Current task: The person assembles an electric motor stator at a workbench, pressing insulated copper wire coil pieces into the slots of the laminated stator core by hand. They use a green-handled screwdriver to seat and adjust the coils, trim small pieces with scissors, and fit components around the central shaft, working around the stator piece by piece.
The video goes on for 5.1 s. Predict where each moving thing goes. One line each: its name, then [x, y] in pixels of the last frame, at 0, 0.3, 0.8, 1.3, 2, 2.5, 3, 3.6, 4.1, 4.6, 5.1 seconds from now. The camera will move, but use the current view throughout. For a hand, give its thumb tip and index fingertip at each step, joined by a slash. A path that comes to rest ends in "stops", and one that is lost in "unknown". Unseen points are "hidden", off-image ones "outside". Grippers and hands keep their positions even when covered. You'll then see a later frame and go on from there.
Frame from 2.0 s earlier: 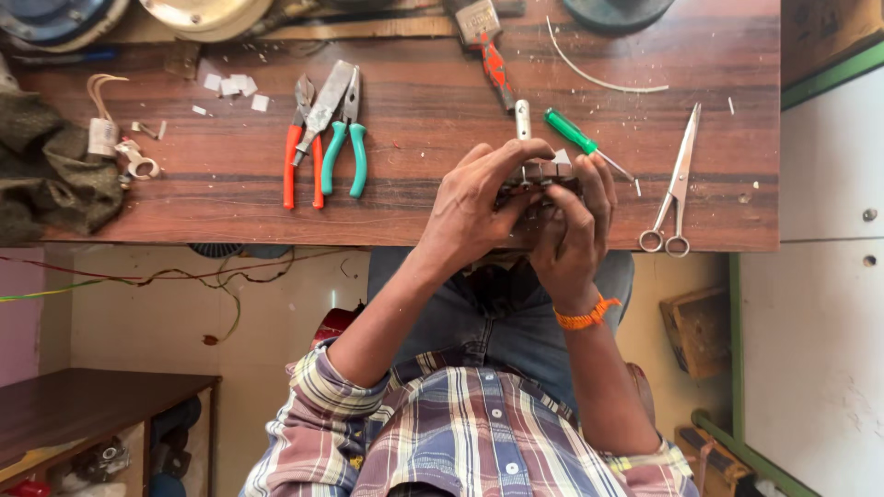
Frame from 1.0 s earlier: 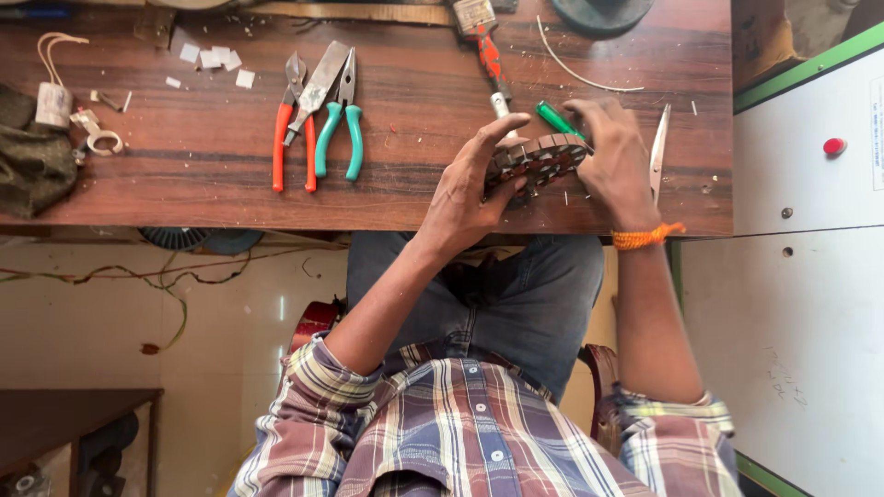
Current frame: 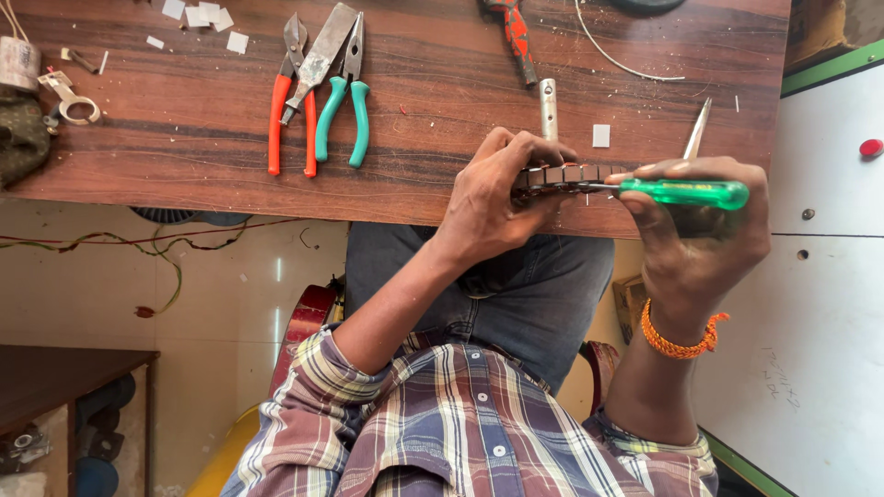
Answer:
round motor stator with shaft: [564, 178] [568, 178] [572, 166] [564, 157] [571, 172] [575, 179] [598, 167] [583, 170] [581, 182] [595, 190] [593, 181]
green-handled screwdriver: [666, 191] [618, 213] [653, 172] [652, 162] [636, 170] [615, 209] [664, 210] [737, 202] [679, 177] [692, 212] [680, 212]
left hand: [565, 197]/[559, 158] [580, 195]/[569, 161] [594, 181]/[577, 141] [556, 178]/[549, 108] [570, 192]/[574, 118] [555, 198]/[563, 164] [585, 183]/[601, 118] [564, 182]/[577, 133] [568, 193]/[583, 147] [583, 207]/[605, 157] [576, 190]/[599, 136]
right hand: [629, 184]/[683, 168] [587, 201]/[626, 195] [630, 161]/[675, 133] [634, 156]/[677, 122] [616, 166]/[652, 130] [603, 197]/[628, 186] [656, 199]/[694, 173] [730, 204]/[758, 175] [656, 180]/[691, 154] [664, 200]/[703, 178] [653, 204]/[672, 185]

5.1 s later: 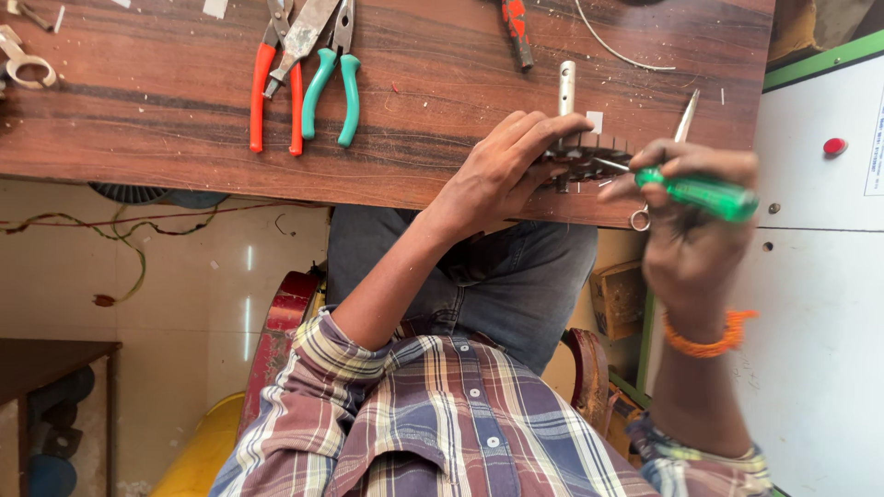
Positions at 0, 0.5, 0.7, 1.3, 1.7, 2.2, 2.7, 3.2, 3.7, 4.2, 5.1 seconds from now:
round motor stator with shaft: [580, 162] [580, 164] [574, 165] [575, 158] [575, 143] [589, 157] [571, 170] [576, 187] [566, 158] [554, 175] [546, 142]
green-handled screwdriver: [673, 185] [733, 205] [718, 188] [679, 164] [637, 193] [604, 105] [618, 101] stops
left hand: [563, 171]/[588, 116] [561, 176]/[585, 121] [556, 177]/[579, 128] [568, 165]/[597, 108] [568, 151]/[580, 116] [573, 173]/[601, 139] [557, 181]/[585, 150] [553, 191]/[580, 159] [572, 173]/[577, 137] [548, 188]/[551, 151] [508, 178]/[546, 145]
right hand: [644, 179]/[662, 161] [714, 206]/[741, 186] [698, 190]/[725, 170] [657, 155]/[679, 140] [615, 178]/[643, 165] [612, 113]/[624, 101] [591, 189]/[580, 147] [595, 206]/[582, 154] [577, 182]/[583, 138] [578, 201]/[569, 141] [567, 159]/[561, 115]

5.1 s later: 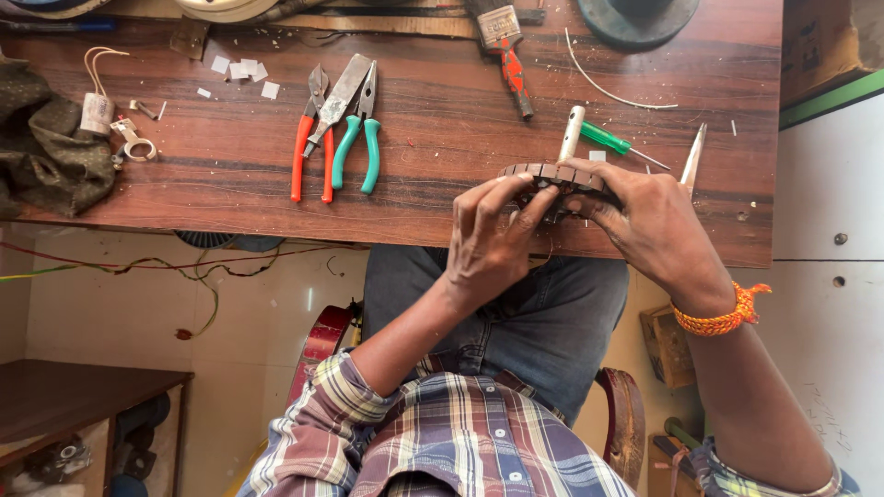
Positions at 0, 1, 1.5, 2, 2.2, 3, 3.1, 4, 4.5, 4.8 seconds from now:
round motor stator with shaft: [557, 186] [559, 151] [552, 157] stops
steel scissors: [689, 174] [689, 174] [679, 199] [683, 202] [689, 219] [491, 318] [487, 316] [506, 303] [507, 301] [691, 253]
small white insulation paper piece: hidden [231, 73] [284, 213] [287, 231] [366, 255] [476, 265] [471, 266] [463, 240] [465, 234] [428, 238]
left hand: [523, 220]/[552, 190] [277, 82]/[242, 40] [286, 238]/[277, 205] [293, 234]/[279, 222] [355, 253]/[355, 241] [471, 257]/[472, 253] [465, 259]/[467, 253] [455, 240]/[458, 240] [453, 235]/[457, 224] [428, 241]/[426, 240]
right hand: [575, 201]/[567, 162] [564, 116]/[549, 85] [669, 240]/[691, 242] [684, 266]/[708, 242] [680, 277]/[703, 246] [497, 395]/[476, 346] [493, 392]/[475, 348] [511, 374]/[501, 337] [517, 379]/[504, 326] [678, 309]/[678, 277]

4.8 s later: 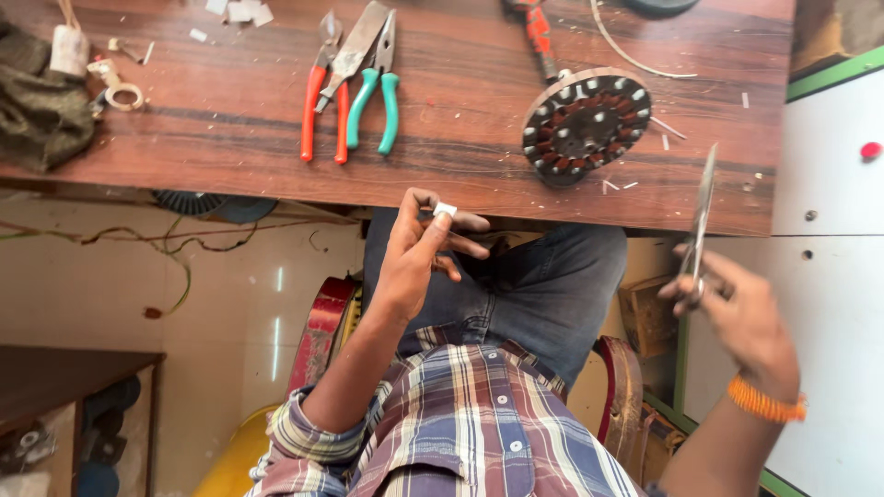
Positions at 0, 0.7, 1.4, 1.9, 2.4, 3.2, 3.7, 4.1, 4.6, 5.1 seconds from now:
round motor stator with shaft: [586, 121] [586, 121] [586, 121] [586, 121] [586, 121] [586, 121] [586, 121] [586, 121] [588, 121] [589, 161]
steel scissors: [699, 228] [714, 124] stops
small white insulation paper piece: [445, 211] [523, 253] [533, 271] [526, 260] [530, 260] [530, 277] [527, 276] [525, 300] [637, 235] [599, 211]
left hand: [445, 214]/[443, 213] [512, 255]/[514, 248] [526, 273]/[521, 265] [523, 265]/[521, 252] [523, 265]/[525, 252] [526, 277]/[522, 271] [516, 291]/[526, 263] [523, 300]/[518, 286] [574, 152]/[562, 91] [567, 177]/[578, 143]
right hand: [682, 283]/[679, 252] [528, 255]/[528, 241] [534, 270]/[540, 256] [536, 269]/[531, 249] [533, 260]/[541, 258] [532, 272]/[540, 266] [535, 277]/[536, 271] [533, 294]/[531, 290] [641, 245]/[636, 232] [608, 202]/[622, 205]

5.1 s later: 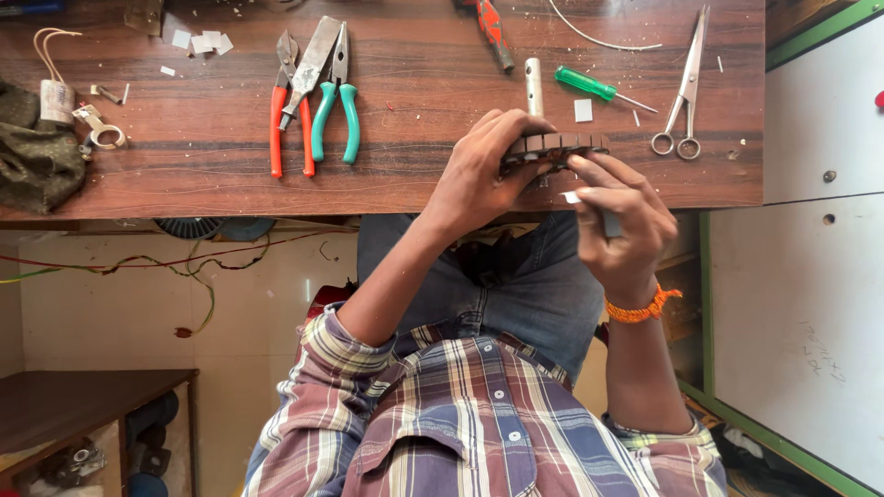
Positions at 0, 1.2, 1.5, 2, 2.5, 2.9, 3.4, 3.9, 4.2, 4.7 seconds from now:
small white insulation paper piece: [570, 197] [595, 145] [576, 153] [578, 151] [582, 149] [592, 151] [594, 152] [590, 150] hidden hidden
left hand: [537, 166]/[542, 130] [557, 160]/[566, 121] [556, 155]/[565, 116] [562, 158]/[574, 117] [569, 153]/[569, 116] [578, 154]/[575, 117] [574, 156]/[574, 127] [570, 154]/[571, 127] [570, 154]/[569, 130] [567, 153]/[577, 110]
right hand: [579, 187]/[592, 189] [603, 142]/[618, 141] [589, 151]/[583, 151] [590, 157]/[595, 146] [595, 155]/[597, 150] [603, 156]/[607, 154] [611, 160]/[612, 156] [608, 159]/[603, 152] [606, 159]/[597, 151] [602, 156]/[590, 143]

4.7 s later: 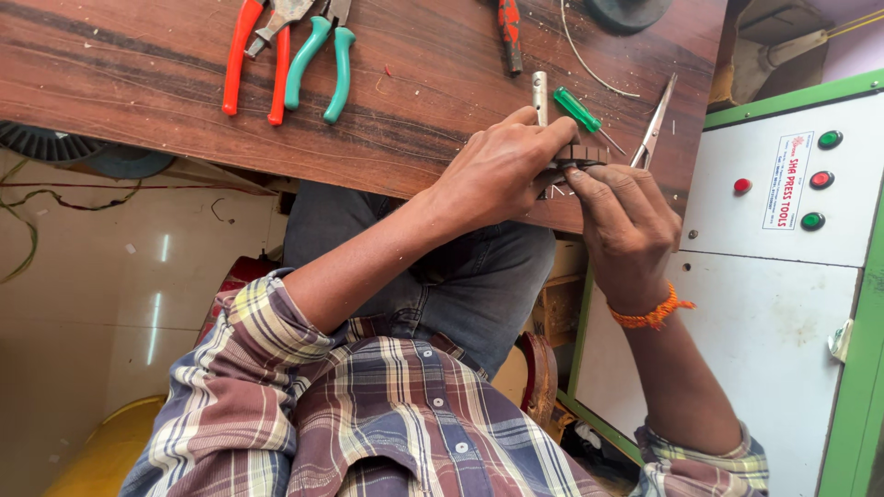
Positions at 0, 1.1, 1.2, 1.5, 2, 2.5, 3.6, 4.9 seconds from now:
round motor stator with shaft: [575, 157] [523, 224] [521, 225] [519, 229] [521, 230] [536, 208] [543, 172] [530, 189]
left hand: [544, 171]/[566, 133] [516, 245]/[521, 200] [518, 246]/[521, 202] [509, 250]/[516, 210] [505, 257]/[515, 221] [526, 225]/[527, 189] [524, 193]/[546, 144] [526, 204]/[541, 171]
right hand: [582, 183]/[579, 169] [519, 237]/[543, 194] [517, 239]/[543, 197] [517, 239]/[536, 209] [517, 246]/[550, 203] [539, 220]/[569, 194] [545, 192]/[558, 182] [560, 206]/[577, 169]

